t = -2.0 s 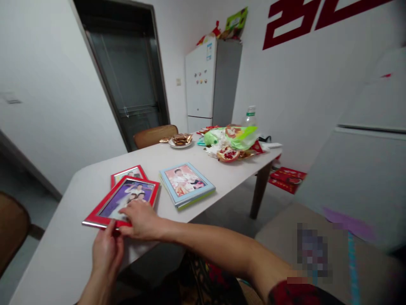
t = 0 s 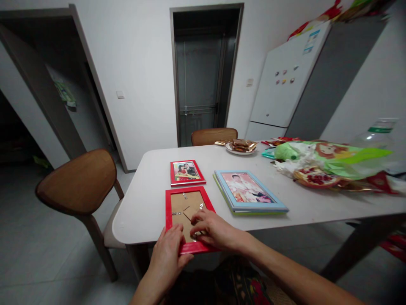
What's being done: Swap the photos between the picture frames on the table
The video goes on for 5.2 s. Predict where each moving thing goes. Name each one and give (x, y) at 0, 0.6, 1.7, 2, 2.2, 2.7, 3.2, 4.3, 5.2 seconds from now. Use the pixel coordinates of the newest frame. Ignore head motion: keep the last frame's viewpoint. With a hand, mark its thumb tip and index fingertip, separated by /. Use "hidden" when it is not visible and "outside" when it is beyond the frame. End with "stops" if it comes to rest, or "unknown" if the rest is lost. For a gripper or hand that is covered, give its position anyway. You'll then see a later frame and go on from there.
brown cardboard frame backing: (190, 218) (192, 216) (189, 215) (189, 213) (187, 211) (143, 221) (135, 222) stops
purple wedding photo with cream back: hidden hidden hidden hidden hidden (193, 215) (195, 211) (163, 217) (154, 206)
left hand: (188, 255)/(187, 240) (187, 255)/(187, 233) (187, 254)/(187, 228) (182, 230)/(177, 212) (177, 222)/(172, 206) (132, 221)/(129, 212) (170, 227)/(167, 209) (148, 235)/(145, 224) (154, 213)/(156, 204)
right hand: (197, 235)/(192, 235) (177, 214)/(176, 214) (197, 223)/(193, 212) (198, 216)/(192, 206) (193, 214)/(188, 202) (206, 208)/(205, 199) (211, 200)/(212, 185) (212, 207)/(207, 200) (177, 199)/(176, 192)

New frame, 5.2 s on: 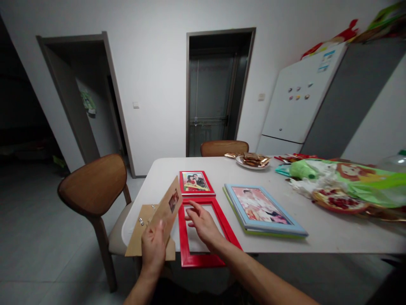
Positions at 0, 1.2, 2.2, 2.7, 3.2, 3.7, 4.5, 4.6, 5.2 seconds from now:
brown cardboard frame backing: (147, 228) (147, 228) (161, 218) (203, 225) (200, 223) (201, 227) stops
purple wedding photo with cream back: (165, 213) (204, 224) (205, 224) hidden hidden hidden hidden hidden hidden
left hand: (164, 221)/(166, 212) (199, 256)/(199, 242) (154, 242)/(154, 227) (199, 254)/(200, 240) (190, 244)/(197, 243) (201, 268)/(195, 252) (200, 268)/(195, 253) (200, 268)/(195, 253) (199, 271)/(195, 248)
right hand: (187, 209)/(186, 201) (210, 210)/(211, 208) (177, 238)/(171, 216) (226, 244)/(215, 229) (216, 239)/(207, 227) (214, 221)/(211, 219) (208, 255)/(203, 256) (206, 259)/(202, 258) (190, 223)/(186, 222)

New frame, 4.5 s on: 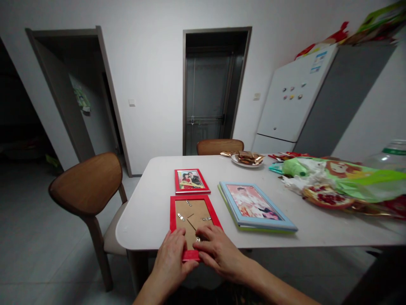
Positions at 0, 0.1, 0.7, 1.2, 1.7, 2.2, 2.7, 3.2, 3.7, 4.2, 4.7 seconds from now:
red picture frame: (196, 225) (197, 225) (195, 226) (195, 226) (195, 226) (195, 226) (194, 229) (196, 207) (241, 191) (252, 198) (254, 200)
brown cardboard frame backing: (194, 222) (195, 222) (194, 224) (194, 224) (195, 223) (195, 225) (194, 228) (196, 205) hidden hidden hidden
purple wedding photo with cream back: hidden hidden hidden hidden hidden hidden hidden hidden (242, 189) (252, 196) (253, 198)
left hand: (194, 265)/(189, 250) (194, 265)/(189, 250) (193, 268)/(189, 245) (193, 267)/(189, 237) (194, 267)/(189, 239) (193, 267)/(189, 245) (193, 271)/(190, 245) (196, 239)/(196, 230) (229, 207)/(219, 190) (242, 215)/(236, 202) (197, 213)/(194, 204)
right hand: (201, 252)/(197, 253) (199, 255)/(196, 254) (184, 221)/(181, 220) (179, 221)/(181, 225) (179, 220)/(179, 225) (186, 205)/(185, 205) (190, 197)/(191, 201) (214, 207)/(209, 206) (255, 195)/(253, 184) (268, 196)/(265, 190) (197, 197)/(192, 188)

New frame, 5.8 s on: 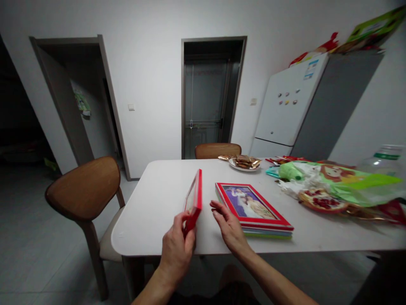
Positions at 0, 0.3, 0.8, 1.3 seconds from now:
red picture frame: (193, 201) (180, 221) (184, 227) (186, 228)
left hand: (191, 230)/(188, 214) (174, 231)/(165, 218) (169, 257)/(167, 248) (172, 262)/(176, 246)
right hand: (214, 212)/(210, 202) (188, 227)/(186, 214) (194, 238)/(188, 226) (187, 247)/(181, 246)

